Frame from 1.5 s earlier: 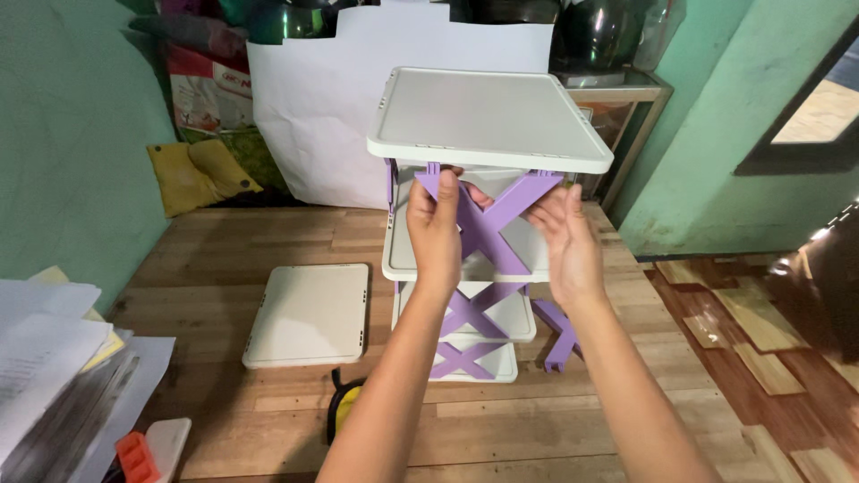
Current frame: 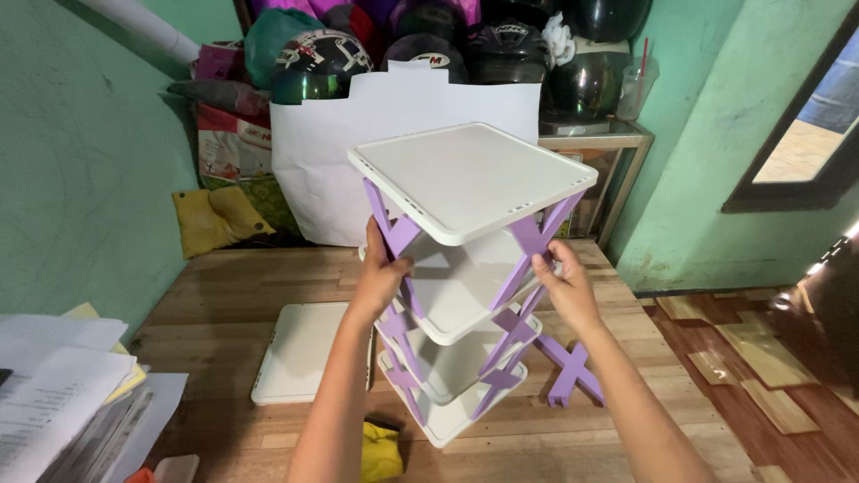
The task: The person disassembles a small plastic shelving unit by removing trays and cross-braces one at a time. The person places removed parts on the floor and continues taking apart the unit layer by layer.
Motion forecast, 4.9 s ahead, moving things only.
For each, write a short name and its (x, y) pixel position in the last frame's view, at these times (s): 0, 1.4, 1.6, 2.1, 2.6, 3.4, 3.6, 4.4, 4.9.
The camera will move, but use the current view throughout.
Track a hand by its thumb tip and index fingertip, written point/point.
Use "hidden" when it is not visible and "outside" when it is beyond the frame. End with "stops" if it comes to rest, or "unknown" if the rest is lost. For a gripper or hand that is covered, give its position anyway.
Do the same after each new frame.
white and purple plastic shelving unit: (459, 288) (466, 299) (466, 300) (456, 310) (454, 317) stops
white square plastic tray: (472, 174) (475, 174) (476, 176) (467, 176) (461, 178) (456, 183) (458, 179) (462, 177) (457, 171)
purple X-shaped cross-brace: (534, 244) (500, 271) (498, 272) (491, 271) (487, 275) (490, 276) (493, 271) (498, 276) (500, 274)
left hand: (407, 264)/(385, 210) (409, 244)/(411, 233) (434, 230)/(453, 223) (457, 221)/(463, 217) (450, 217)/(459, 223) (453, 215)/(462, 222) (454, 214)/(467, 220) (439, 214)/(452, 211) (382, 201)/(385, 190)
right hand: (533, 256)/(533, 253) (543, 241)/(527, 234) (571, 223)/(534, 215) (555, 218)/(521, 223) (552, 216)/(518, 233) (557, 213)/(518, 217) (575, 213)/(533, 208) (573, 208)/(551, 218) (568, 213)/(550, 215)

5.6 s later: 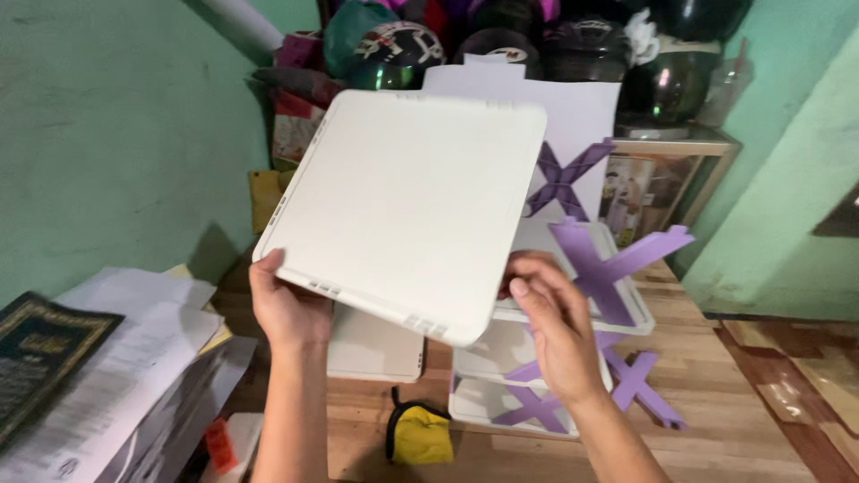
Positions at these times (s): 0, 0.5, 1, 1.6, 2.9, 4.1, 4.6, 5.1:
white square plastic tray: (405, 208) (349, 316) (368, 323) (378, 331) stops
purple X-shaped cross-brace: (597, 275) (597, 275) (597, 275) (597, 275) (597, 275) (584, 265) (582, 263) (582, 244)
left hand: (273, 256)/(292, 234) (236, 305)/(259, 311) (316, 361)/(319, 360) (319, 360)/(318, 350) (402, 288)/(391, 266) (548, 295)/(531, 283) (539, 287)/(532, 284) (548, 272)/(541, 283)
right hand: (518, 283)/(504, 263) (420, 322)/(411, 322) (402, 352)/(403, 350) (415, 374)/(430, 365) (454, 369)/(449, 345) (596, 300)/(605, 298) (598, 296)/(595, 302) (616, 281)/(603, 291)

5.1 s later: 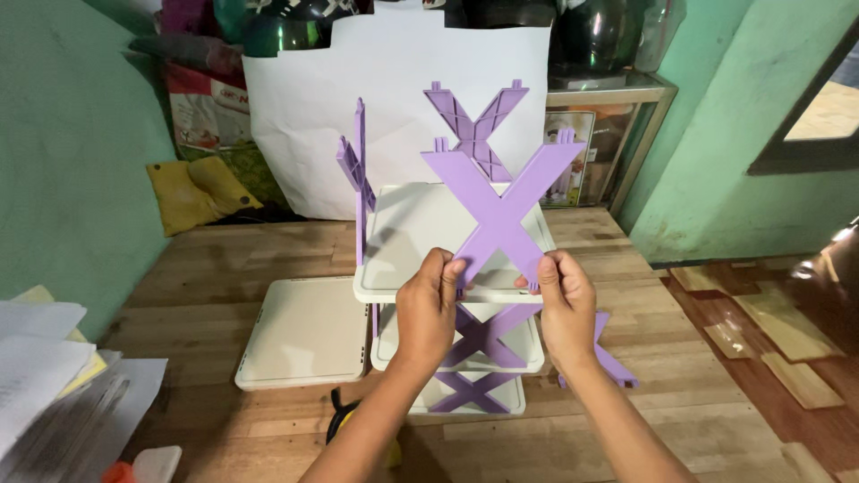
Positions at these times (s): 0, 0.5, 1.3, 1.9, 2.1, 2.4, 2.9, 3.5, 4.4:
purple X-shaped cross-brace: (499, 219) (524, 211) (633, 276) (588, 328) (587, 332) (586, 335) (598, 336) (594, 347) (594, 347)
purple X-shaped cross-brace: (360, 178) (360, 178) (360, 178) (360, 178) (360, 178) (360, 178) (360, 178) (360, 178) (385, 194)
purple X-shaped cross-brace: (474, 137) (474, 137) (474, 137) (474, 137) (474, 137) (474, 137) (474, 137) (474, 137) (440, 125)
left hand: (460, 257)/(457, 270) (498, 287)/(468, 251) (614, 333)/(588, 304) (579, 370)/(561, 354) (580, 372)/(558, 354) (588, 377)/(559, 351) (600, 355)/(591, 337) (446, 286)/(449, 276) (443, 296)/(392, 251)
right hand: (545, 258)/(533, 270) (571, 259)/(559, 264) (646, 326)/(663, 321) (611, 366)/(622, 352) (607, 370)/(619, 354) (606, 374)/(628, 353) (609, 316)/(619, 301) (537, 300)/(534, 275) (538, 287)/(545, 261)

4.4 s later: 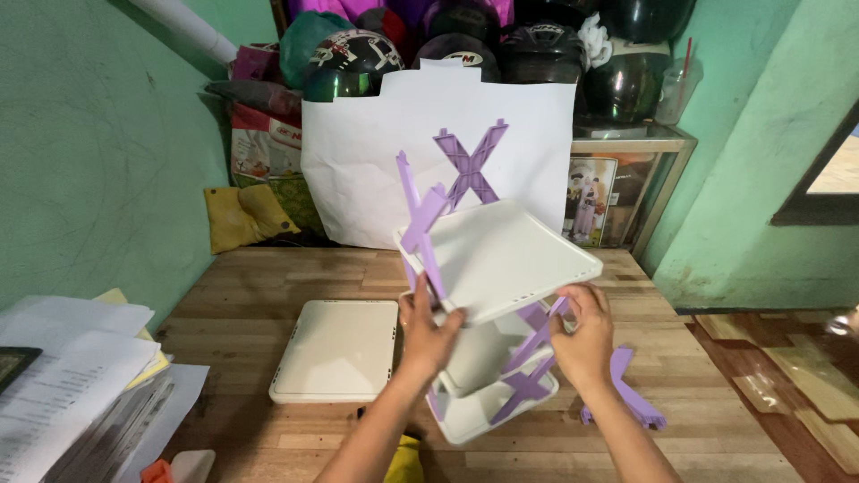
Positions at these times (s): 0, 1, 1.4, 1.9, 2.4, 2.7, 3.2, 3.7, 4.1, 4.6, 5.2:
purple X-shaped cross-brace: (420, 225) (458, 240) (486, 244) (508, 248) stops
purple X-shaped cross-brace: (470, 169) (456, 171) (442, 171) (421, 182) stops
left hand: (467, 316)/(423, 275) (445, 301)/(417, 250) (457, 309)/(438, 262) (480, 293)/(456, 271) (483, 286)/(458, 277) (485, 288)/(459, 280) (487, 288)/(458, 281) (474, 283)/(463, 284) (468, 279)/(464, 285) (470, 273)/(465, 285) (481, 284)/(457, 272)
right hand: (554, 314)/(560, 291) (499, 318)/(521, 299) (537, 310)/(546, 293) (526, 294)/(545, 276) (517, 290)/(540, 277) (518, 290)/(541, 278) (517, 289)/(542, 279) (521, 285)/(534, 276) (524, 283)/(538, 283) (527, 281)/(539, 281) (510, 287)/(535, 275)

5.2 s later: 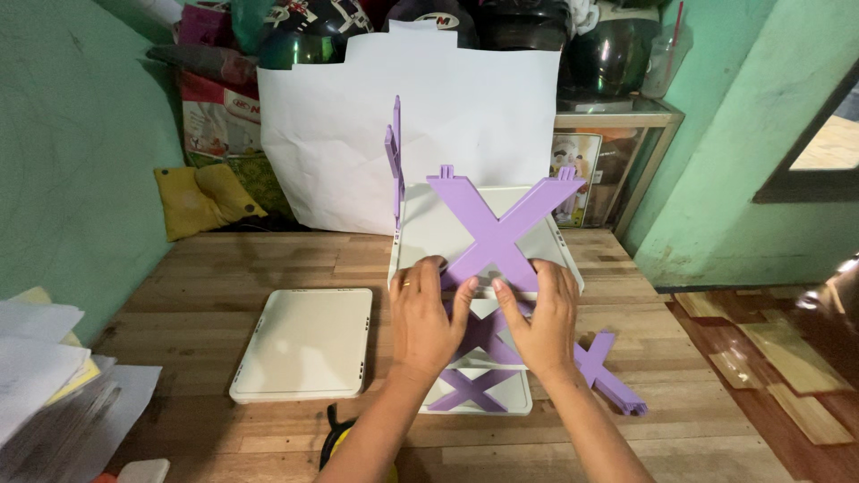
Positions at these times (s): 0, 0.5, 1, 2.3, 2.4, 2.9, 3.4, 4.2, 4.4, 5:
purple X-shaped cross-brace: (494, 239) (494, 241) (496, 243) (495, 238) (496, 237) (486, 226) (500, 219) (680, 285) (638, 315) (602, 358)
left hand: (469, 278)/(441, 264) (472, 279)/(443, 266) (476, 278)/(443, 274) (471, 273)/(439, 267) (471, 273)/(439, 266) (474, 271)/(443, 271) (475, 277)/(445, 255) (639, 348)/(616, 324) (614, 367)/(586, 348) (590, 401)/(559, 374)
right hand: (502, 280)/(530, 265) (504, 281)/(530, 267) (501, 279)/(531, 271) (522, 279)/(534, 274) (524, 276)/(534, 277) (542, 263)/(532, 274) (556, 261)/(539, 265) (671, 348)/(678, 333) (648, 372)/(655, 356) (620, 404)/(627, 386)

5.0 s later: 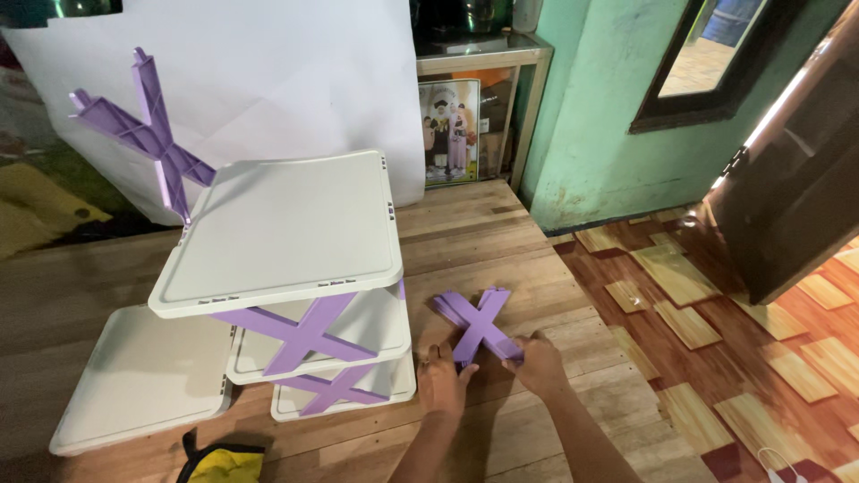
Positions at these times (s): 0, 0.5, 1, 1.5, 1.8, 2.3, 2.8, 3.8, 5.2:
purple X-shaped cross-brace: (481, 323) (476, 324) (446, 361) stops
purple X-shaped cross-brace: (162, 148) (162, 148) (162, 148) (162, 145) (178, 141) (184, 190) (200, 197) (284, 214) (306, 212)
left hand: (475, 367)/(444, 346) (471, 342)/(451, 333) (403, 348)/(397, 339) (169, 286)/(162, 281) (212, 289)/(219, 282) (296, 305)/(306, 302) (241, 304)/(250, 307) (243, 283)/(197, 276) (251, 273)/(200, 264)
right hand: (506, 362)/(511, 343) (504, 339)/(511, 321) (438, 289)/(447, 267) (317, 327)/(336, 313) (329, 308)/(347, 296) (323, 284)/(376, 254) (336, 292)/(364, 267) (289, 280)/(318, 244) (305, 268)/(331, 255)

